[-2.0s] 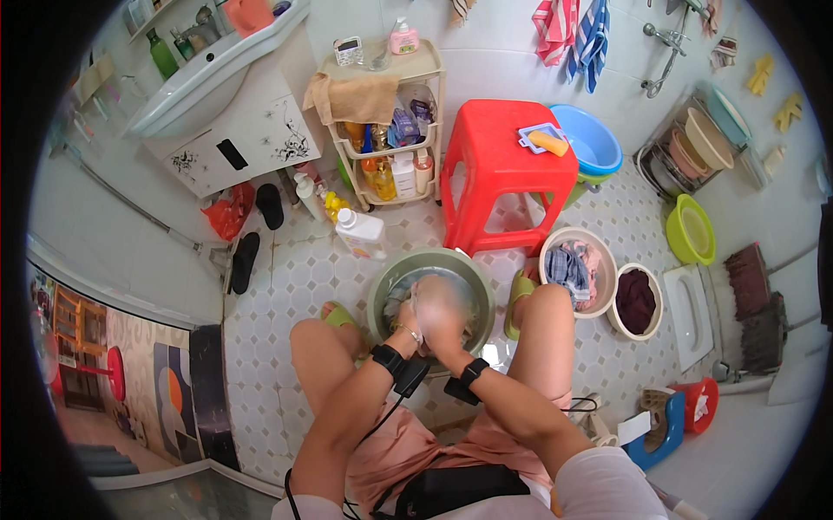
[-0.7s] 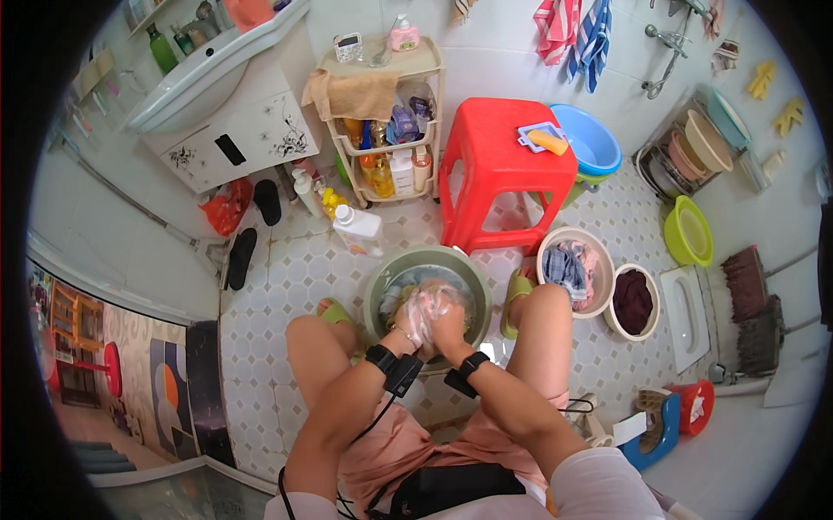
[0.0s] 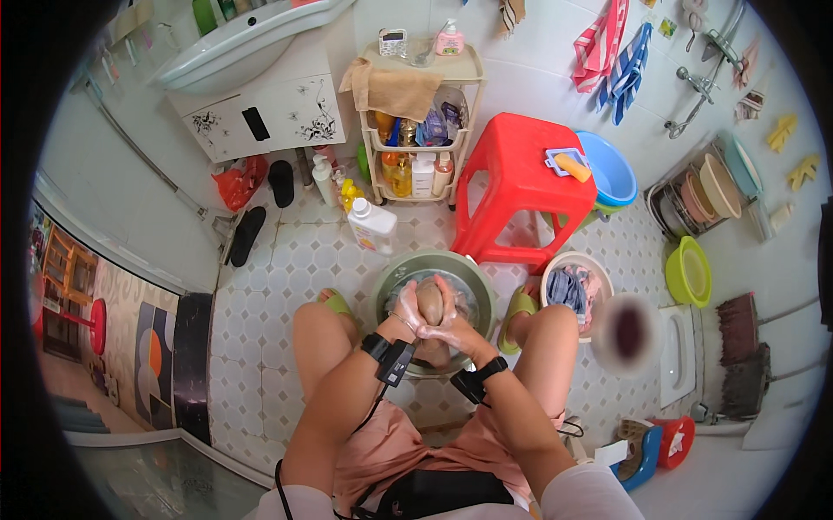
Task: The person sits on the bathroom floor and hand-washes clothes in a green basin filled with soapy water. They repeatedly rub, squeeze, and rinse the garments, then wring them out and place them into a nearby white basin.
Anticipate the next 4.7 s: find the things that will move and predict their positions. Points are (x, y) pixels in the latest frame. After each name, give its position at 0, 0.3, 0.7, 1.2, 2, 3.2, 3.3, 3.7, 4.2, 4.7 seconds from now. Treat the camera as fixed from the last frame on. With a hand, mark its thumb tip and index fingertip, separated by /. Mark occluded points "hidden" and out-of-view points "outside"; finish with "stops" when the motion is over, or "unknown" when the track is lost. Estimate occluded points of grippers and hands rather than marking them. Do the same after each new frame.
beige garment: (429, 312) (432, 315) (440, 314) (434, 317) (447, 321) (443, 312) (445, 312) (451, 312) (441, 316) (442, 318)
left hand: (416, 279)/(446, 284) (423, 291)/(439, 294) (444, 302)/(449, 302) (425, 280)/(433, 290) (458, 302)/(458, 302) (434, 286)/(437, 305) (439, 287)/(441, 305) (442, 287)/(441, 299) (434, 287)/(444, 295) (438, 287)/(445, 290)
right hand: (420, 330)/(439, 280) (415, 327)/(438, 282) (433, 298)/(449, 286) (444, 296)/(447, 299) (477, 280)/(476, 286) (446, 301)/(445, 301) (452, 298)/(449, 299) (476, 279)/(468, 285) (445, 297)/(445, 299) (454, 294)/(457, 294)

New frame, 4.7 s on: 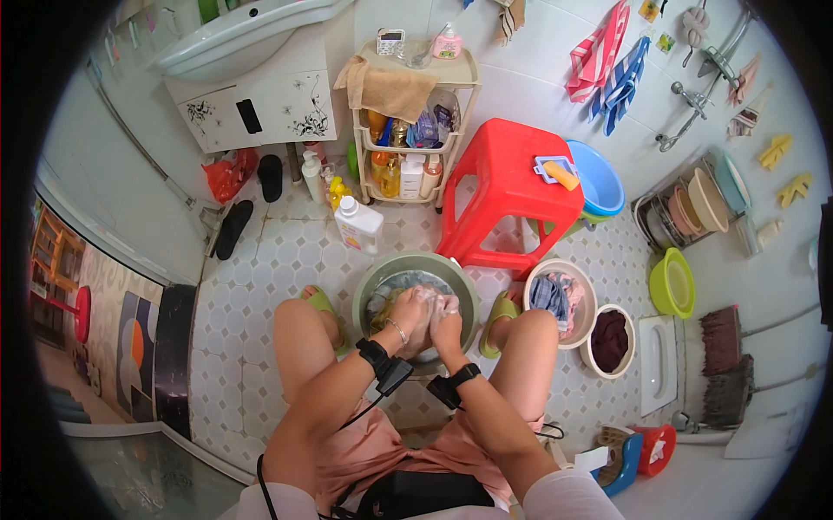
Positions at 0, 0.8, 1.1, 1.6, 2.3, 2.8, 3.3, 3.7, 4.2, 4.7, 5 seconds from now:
beige garment: (424, 320) (426, 313) (423, 311) (423, 300) (418, 306) (424, 295) (426, 283) (428, 279) (428, 284) (435, 301) (436, 307)
left hand: (421, 289)/(428, 292) (429, 324)/(432, 285) (423, 298)/(422, 283) (420, 280)/(421, 279) (434, 293)/(429, 283) (443, 298)/(441, 295) (439, 273)/(438, 279) (436, 271)/(438, 273) (425, 264)/(434, 274) (449, 293)/(443, 301) (450, 297)/(444, 296)
right hand: (437, 297)/(440, 297) (438, 296)/(432, 289) (440, 295)/(437, 279) (412, 312)/(427, 279) (404, 327)/(406, 305) (414, 319)/(419, 310) (421, 314)/(427, 307) (422, 313)/(431, 304) (422, 321)/(435, 310) (434, 316)/(429, 302) (434, 312)/(429, 297)

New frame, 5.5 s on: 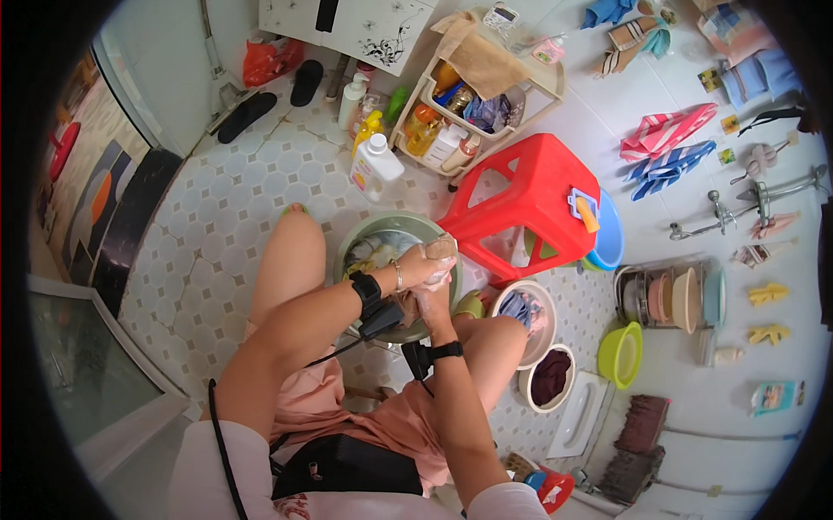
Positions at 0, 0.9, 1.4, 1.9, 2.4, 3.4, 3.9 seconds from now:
beige garment: (433, 264) (425, 237) (431, 234) (424, 229) (417, 223) (422, 274) (425, 271)
left hand: (456, 263)/(452, 268) (440, 264)/(439, 257) (447, 259)/(447, 255) (442, 248)/(439, 243) (440, 234)/(439, 231) (436, 248)/(427, 252) (428, 254)/(417, 247)
right hand: (410, 277)/(423, 259) (407, 268)/(417, 249) (409, 269)/(429, 249) (407, 274)/(423, 250) (404, 279)/(403, 283) (446, 268)/(439, 272) (437, 271)/(441, 275)

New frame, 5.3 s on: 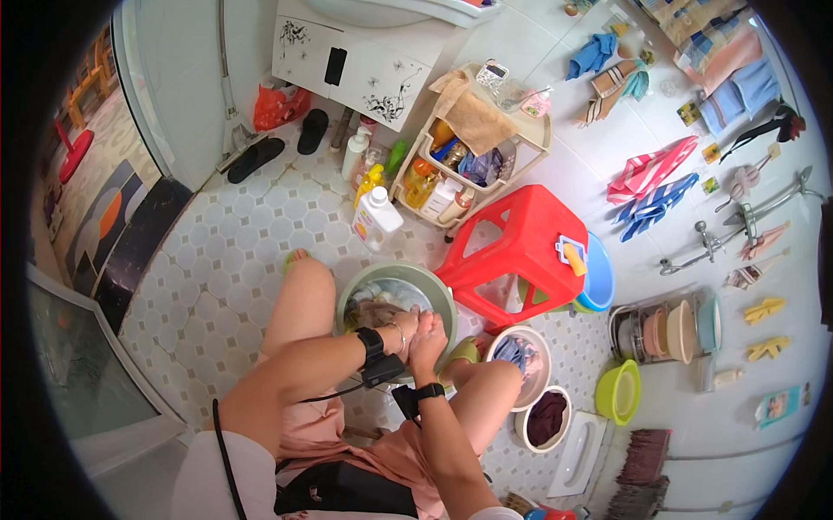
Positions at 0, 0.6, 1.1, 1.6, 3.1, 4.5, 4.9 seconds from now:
beige garment: (385, 316) (424, 319) (397, 306) (391, 309) (414, 325) stops
left hand: (420, 308)/(420, 322) (432, 308)/(431, 307) (424, 300)/(418, 319) (427, 305)/(421, 328) (427, 305)/(423, 325) (429, 306)/(430, 289) (421, 303)/(407, 303)
right hand: (428, 313)/(426, 317) (458, 313)/(455, 308) (433, 310)/(427, 320) (435, 315)/(432, 316) (400, 334)/(416, 314) (445, 312)/(434, 304) (442, 312)/(439, 304)

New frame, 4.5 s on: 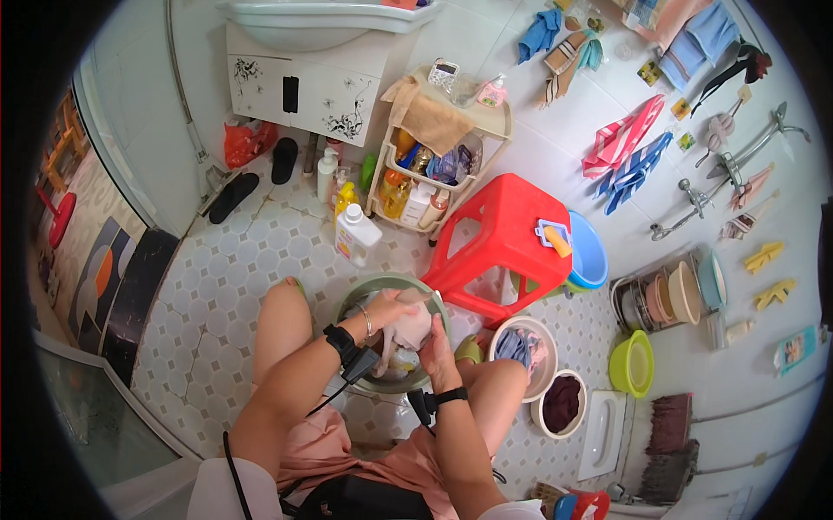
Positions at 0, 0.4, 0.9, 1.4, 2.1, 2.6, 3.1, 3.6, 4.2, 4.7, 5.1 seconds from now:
beige garment: (407, 324) (408, 329) (402, 324) (387, 325) (402, 329) (406, 344) (407, 346) (387, 341) (379, 330) (400, 338) (399, 336)
left hand: (416, 313)/(415, 295) (409, 310)/(396, 313) (390, 295)/(387, 303) (406, 313)/(398, 317) (406, 301)/(399, 309) (421, 313)/(421, 328) (433, 321)/(426, 331) (416, 312)/(416, 325) (416, 314)/(421, 328) (419, 322)/(409, 318) (410, 302)/(408, 293)
right hand: (434, 316)/(422, 310) (430, 316)/(426, 309) (418, 319)/(425, 322) (417, 320)/(415, 324) (430, 317)/(429, 318) (429, 319)/(423, 325) (435, 321)/(423, 322) (420, 321)/(414, 332) (419, 321)/(416, 327) (428, 335)/(425, 316) (424, 324)/(427, 325)

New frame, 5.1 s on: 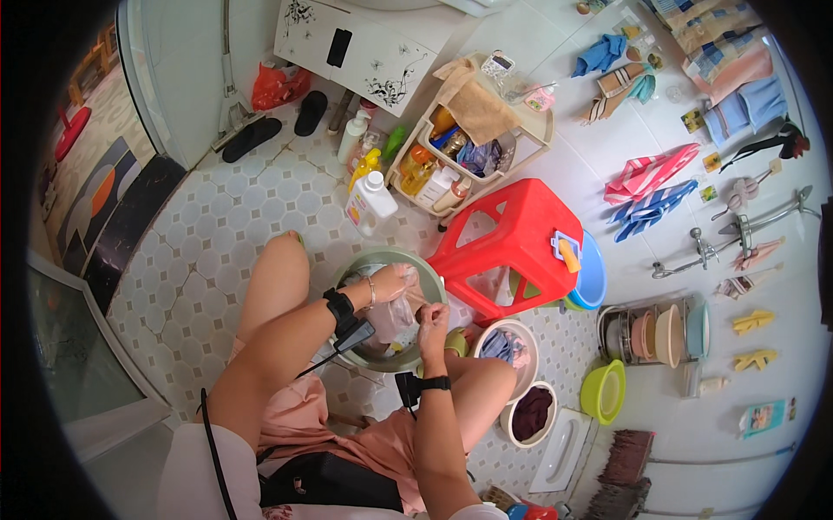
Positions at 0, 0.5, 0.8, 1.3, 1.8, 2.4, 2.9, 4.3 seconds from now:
beige garment: (396, 313) (396, 316) (386, 317) (370, 309) (393, 318) (379, 305) (367, 306) (394, 317)
left hand: (414, 282)/(413, 272) (419, 285)/(414, 285) (413, 290)/(405, 295) (415, 292)/(416, 312) (397, 259)/(396, 278) (419, 309)/(408, 309) (413, 291)/(413, 309) (422, 301)/(414, 318)
right hand: (422, 306)/(425, 308) (428, 301)/(426, 314) (422, 298)/(420, 299) (412, 300)/(406, 306) (423, 306)/(424, 307) stops

